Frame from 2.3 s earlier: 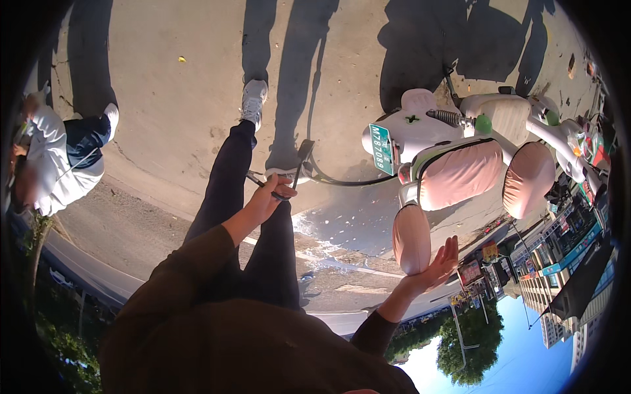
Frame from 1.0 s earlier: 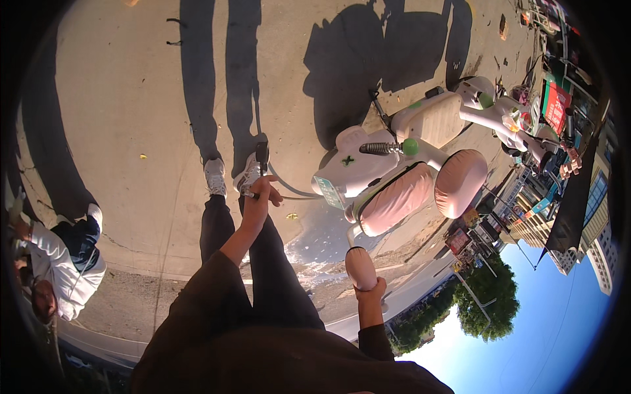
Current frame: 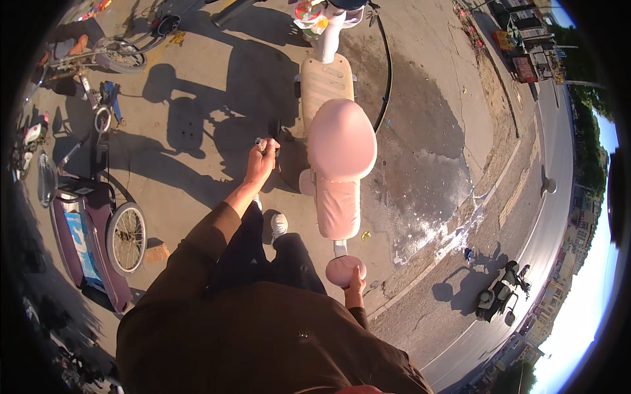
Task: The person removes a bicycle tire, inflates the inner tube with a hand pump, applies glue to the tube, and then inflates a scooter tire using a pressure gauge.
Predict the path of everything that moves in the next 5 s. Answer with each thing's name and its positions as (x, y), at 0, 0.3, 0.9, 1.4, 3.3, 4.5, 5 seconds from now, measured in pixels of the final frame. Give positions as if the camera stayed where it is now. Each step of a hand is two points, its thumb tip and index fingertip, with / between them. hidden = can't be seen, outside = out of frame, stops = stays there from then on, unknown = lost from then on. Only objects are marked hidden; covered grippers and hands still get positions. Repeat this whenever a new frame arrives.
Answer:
tire inflator with pressure gauge and hose: (273, 143) (293, 219) (308, 269) (315, 256) (341, 223) (301, 211) (319, 225)
white electric scooter with pink seats: (337, 148) (337, 148) (337, 148) (326, 138) (357, 118) (305, 106) (299, 97)
left hand: (272, 140)/(278, 148) (307, 226)/(305, 237) (265, 148)/(263, 142) (240, 5)/outside unknown
right hand: (357, 265)/(357, 271) (303, 261)/(320, 243) (331, 287)/(321, 283) (344, 281)/(341, 270) (395, 235)/(384, 225) (334, 245)/(329, 237) (341, 245)/(323, 248)

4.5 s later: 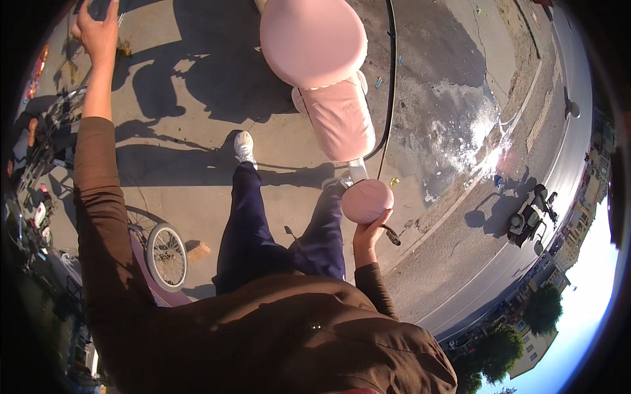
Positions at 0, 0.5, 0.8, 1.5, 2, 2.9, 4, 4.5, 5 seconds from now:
tire inflator with pressure gauge and hose: (348, 181) (371, 193) (419, 182) (459, 162) (417, 142) (446, 144) outside (379, 23) (345, 29)
white electric scooter with pink seats: (320, 64) (326, 62) (331, 56) (323, 50) (310, 51) (327, 88) stops
left hand: (145, 4)/(113, 0) (376, 196)/(371, 181) (355, 197)/(361, 176) (337, 213)/(336, 186) (336, 231)/(315, 199) (457, 150)/(461, 164) (431, 12)/(441, 13) (373, 76)/(376, 74) (331, 85)/(327, 81)
right hand: (391, 212)/(381, 201) (394, 207)/(378, 213) (430, 202)/(420, 198) (464, 184)/(453, 182) (411, 151)/(409, 156) (429, 168)/(437, 154) outside (388, 20)/(382, 16) (360, 25)/(355, 21)

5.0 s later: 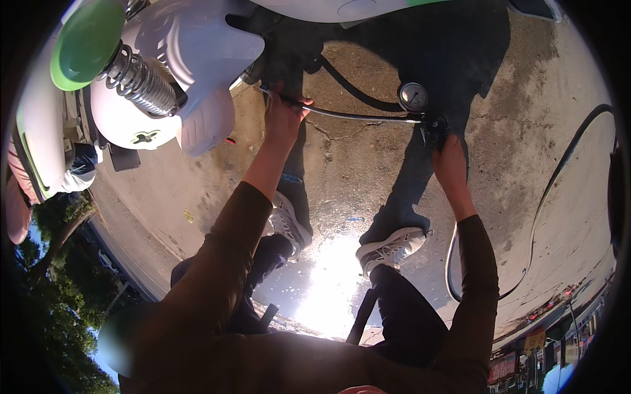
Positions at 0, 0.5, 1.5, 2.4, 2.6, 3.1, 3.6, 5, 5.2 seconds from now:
tire inflator with pressure gauge and hose: (422, 113) (387, 103) (378, 102) (378, 102) (376, 101) (384, 105) stops
left hand: (272, 88)/(288, 79) (255, 82)/(272, 70) (252, 78)/(272, 74) (251, 76)/(268, 77) (249, 74)/(265, 77) (251, 72)/(267, 76) (249, 67)/(266, 70) (251, 68)/(268, 62) (251, 68)/(268, 62)
right hand: (438, 151)/(447, 142) (419, 124)/(421, 114) (411, 124)/(414, 115) (410, 124)/(414, 116) (409, 124)/(413, 116) (411, 131)/(420, 116) (384, 133)/(414, 115) (397, 130)/(415, 114) (398, 130)/(416, 114)

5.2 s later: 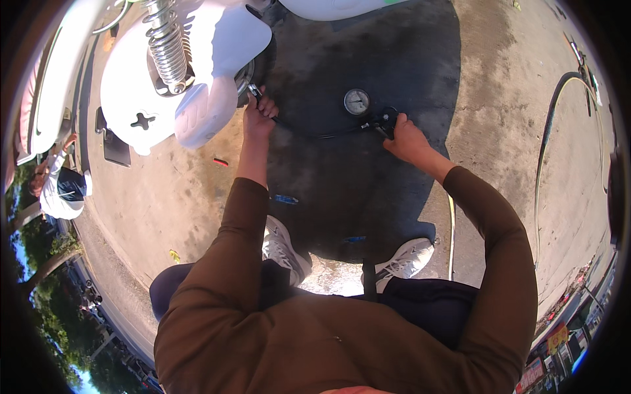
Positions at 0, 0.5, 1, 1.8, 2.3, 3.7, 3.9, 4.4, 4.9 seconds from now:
left hand: (247, 91)/(263, 86) (247, 91)/(264, 86) (247, 91)/(263, 86) (247, 90)/(264, 85) (248, 90)/(265, 85) (248, 90)/(265, 86) (248, 89)/(265, 85) (249, 89)/(267, 85) (244, 95)/(258, 105)

